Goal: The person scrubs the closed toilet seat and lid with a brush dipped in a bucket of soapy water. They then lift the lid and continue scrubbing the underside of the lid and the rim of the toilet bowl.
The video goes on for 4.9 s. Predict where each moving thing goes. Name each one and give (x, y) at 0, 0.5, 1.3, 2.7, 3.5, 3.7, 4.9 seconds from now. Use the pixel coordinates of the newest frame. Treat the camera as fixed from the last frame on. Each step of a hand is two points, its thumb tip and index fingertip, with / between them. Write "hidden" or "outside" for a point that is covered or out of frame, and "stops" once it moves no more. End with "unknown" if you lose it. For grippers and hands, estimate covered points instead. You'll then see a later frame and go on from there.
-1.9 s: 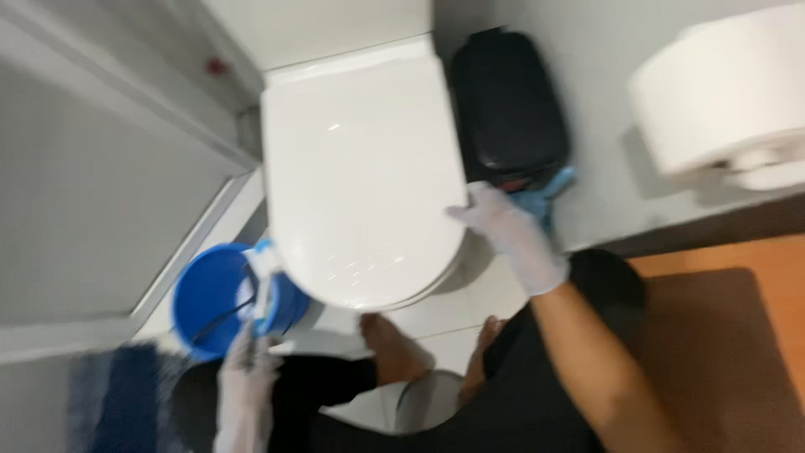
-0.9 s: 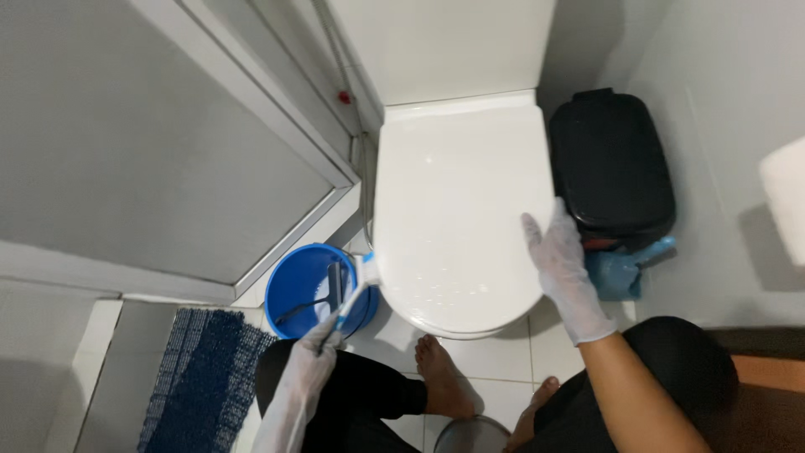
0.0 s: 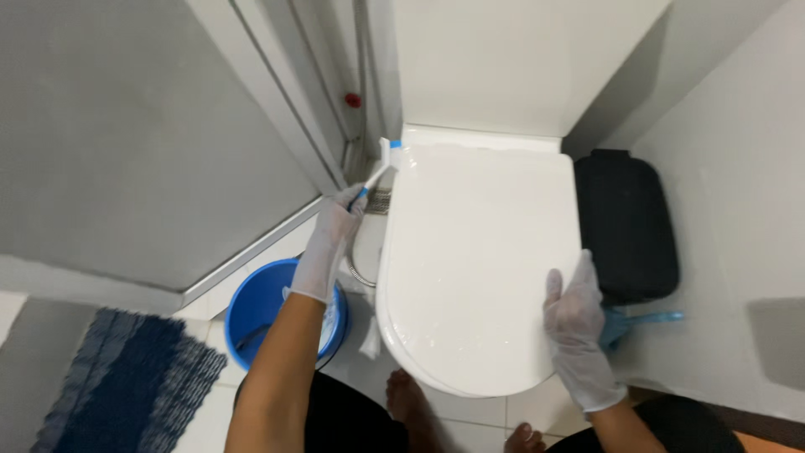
white and blue scrub brush: (374, 180) (368, 256) (435, 202) (430, 348) (424, 360) (426, 384) (408, 170)
left hand: (363, 197)/(365, 186) (339, 276)/(346, 252) (390, 220)/(405, 195) (374, 385)/(398, 339) (365, 392)/(403, 351) (379, 420)/(405, 377) (394, 198)/(384, 205)
right hand: (554, 275)/(588, 253) (554, 270)/(592, 251) (570, 315)/(584, 285) (600, 330)/(579, 302) (584, 322)/(578, 332) (593, 335)/(577, 326) (579, 302)/(572, 307)

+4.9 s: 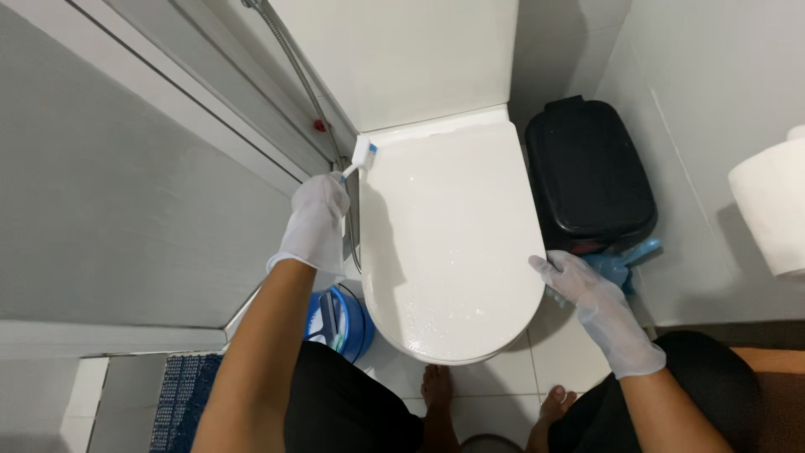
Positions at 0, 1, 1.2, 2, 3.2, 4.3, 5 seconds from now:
white and blue scrub brush: (348, 171) (352, 294) (352, 217) (381, 288) (372, 180) (372, 193) (411, 273)
left hand: (340, 198)/(339, 207) (331, 309)/(338, 310) (329, 240)/(329, 249) (341, 305)/(346, 305) (341, 203)/(341, 207) (356, 213)/(355, 226) (396, 282)/(372, 299)
right hand: (530, 249)/(535, 256) (569, 286)/(531, 255) (542, 264)/(540, 252) (542, 264)/(534, 261) (529, 259)/(537, 259) (530, 255)/(539, 255) (531, 249)/(539, 253)

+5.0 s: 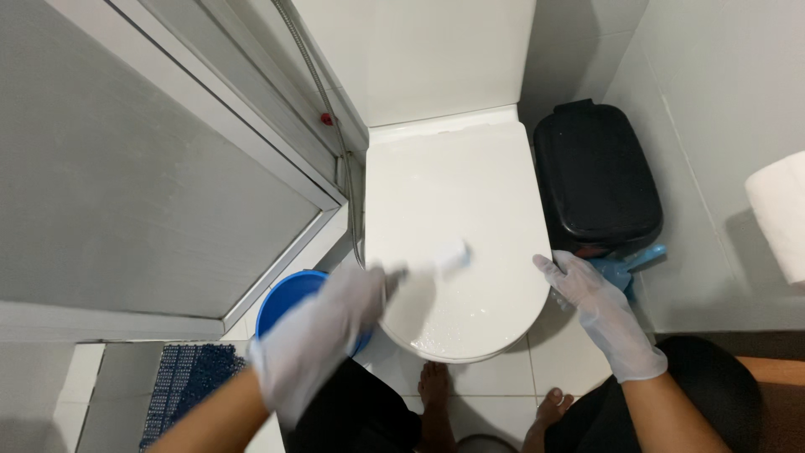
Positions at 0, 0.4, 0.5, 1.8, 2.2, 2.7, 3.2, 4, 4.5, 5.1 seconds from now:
white and blue scrub brush: (419, 269) (429, 311) (427, 287) (438, 335) (430, 200) (431, 151) (461, 311) (432, 150) (467, 185) (483, 284)
left hand: (405, 278)/(379, 294) (393, 320)/(396, 321) (400, 300)/(387, 308) (400, 340)/(424, 323) (404, 220)/(399, 230) (417, 167)/(415, 176) (438, 309)/(433, 313) (416, 165)/(414, 167) (455, 194)/(438, 204) (455, 298)/(449, 292)
right hand: (539, 250)/(546, 255) (548, 265)/(543, 258) (536, 251)/(545, 257) (568, 287)/(538, 256) (544, 270)/(537, 247) (536, 251)/(542, 260) (574, 272)/(557, 252) (577, 254)/(551, 264) (546, 243)/(538, 275) (591, 220)/(555, 220)

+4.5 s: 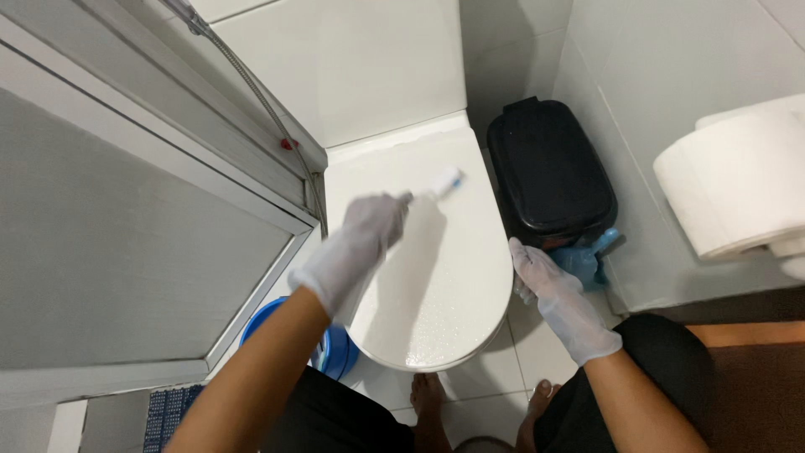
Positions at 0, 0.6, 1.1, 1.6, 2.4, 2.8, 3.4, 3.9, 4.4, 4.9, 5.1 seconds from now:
white and blue scrub brush: (419, 195) (443, 290) (396, 155) (421, 189) (443, 201) (406, 146) (477, 277) (439, 147) (463, 153) (470, 266) (477, 279)
left hand: (408, 205)/(394, 216) (415, 308)/(412, 302) (383, 170)/(382, 170) (410, 199)/(397, 210) (426, 211)/(413, 219) (394, 164)/(390, 168) (458, 280)/(434, 290) (428, 165)/(425, 168) (449, 162)/(449, 169) (452, 291)/(441, 301) (459, 311)/(461, 283)
right hand: (510, 240)/(507, 272) (547, 213)/(514, 217) (558, 200)/(522, 203) (548, 210)/(520, 210) (540, 213)/(517, 215) (536, 214)/(515, 217) (536, 213)/(514, 216) (534, 215)/(515, 217) (534, 216)/(516, 215) (525, 228)/(516, 228) (521, 219)/(513, 218)

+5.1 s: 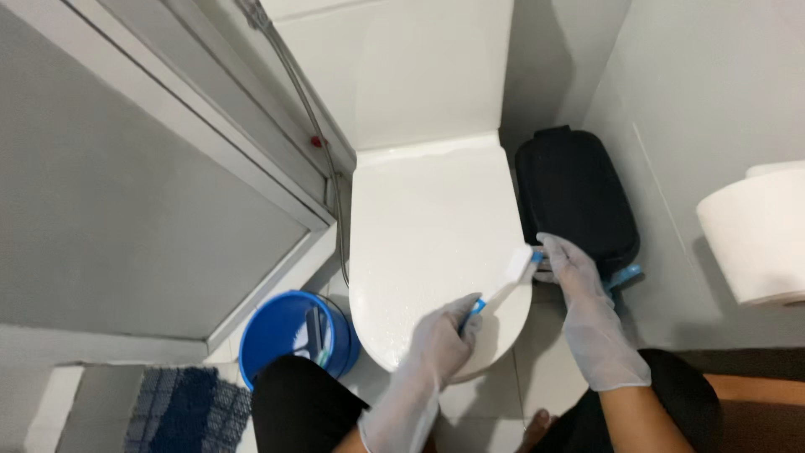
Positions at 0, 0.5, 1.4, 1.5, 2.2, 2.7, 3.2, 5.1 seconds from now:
white and blue scrub brush: (496, 293) (506, 299) (575, 257) (614, 242) (517, 243) (511, 245) (513, 247) (305, 375)
white toilet lid: (438, 259) (438, 259) (439, 253) (433, 250) (415, 76) (409, 56) (416, 56) (429, 61)
left hand: (474, 323)/(479, 296) (507, 343)/(495, 304) (351, 313)/(336, 295) (329, 307)/(321, 283) (306, 123)/(276, 82) (324, 131)/(290, 87) (351, 170)/(333, 135) (323, 408)/(324, 394)
right hand: (544, 240)/(536, 238) (500, 302)/(492, 305) (556, 274)/(562, 280) (592, 254)/(592, 265) (508, 237)/(503, 253) (499, 242)/(493, 260) (502, 243)/(501, 262) (497, 284)/(508, 277)

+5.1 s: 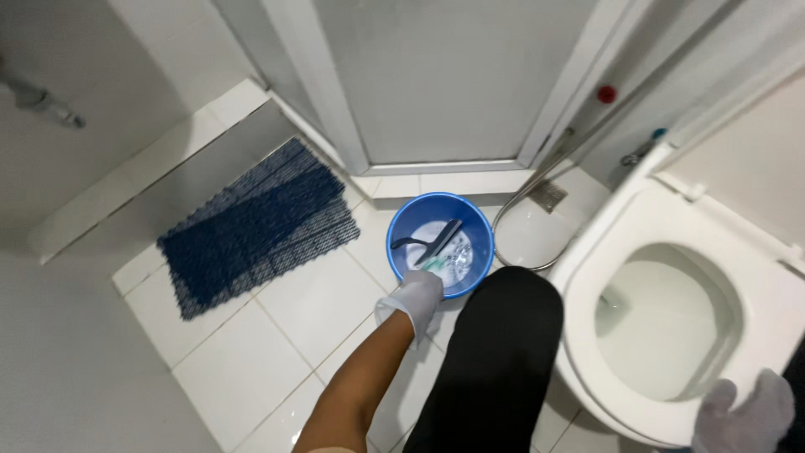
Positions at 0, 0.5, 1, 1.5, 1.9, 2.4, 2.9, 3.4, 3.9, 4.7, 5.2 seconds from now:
white and blue scrub brush: (430, 268) (421, 285) (442, 269) (421, 280) (440, 238) (743, 194) outside (747, 199) outside (777, 180) (790, 159)
left hand: (428, 306)/(430, 294) (419, 303)/(416, 300) (426, 290)/(432, 288) (418, 300)/(417, 297) (426, 240)/(424, 238) (693, 210)/(703, 197) outside (716, 189)/(701, 190) outside (729, 175)/(717, 179) (758, 150)/(729, 154)
right hand: (732, 386)/(755, 393) (711, 380)/(748, 361) (719, 377)/(736, 385) (725, 373)/(759, 363) (728, 376)/(774, 358) (720, 369)/(775, 358) (706, 362)/(773, 352) (702, 364)/(777, 353) stops

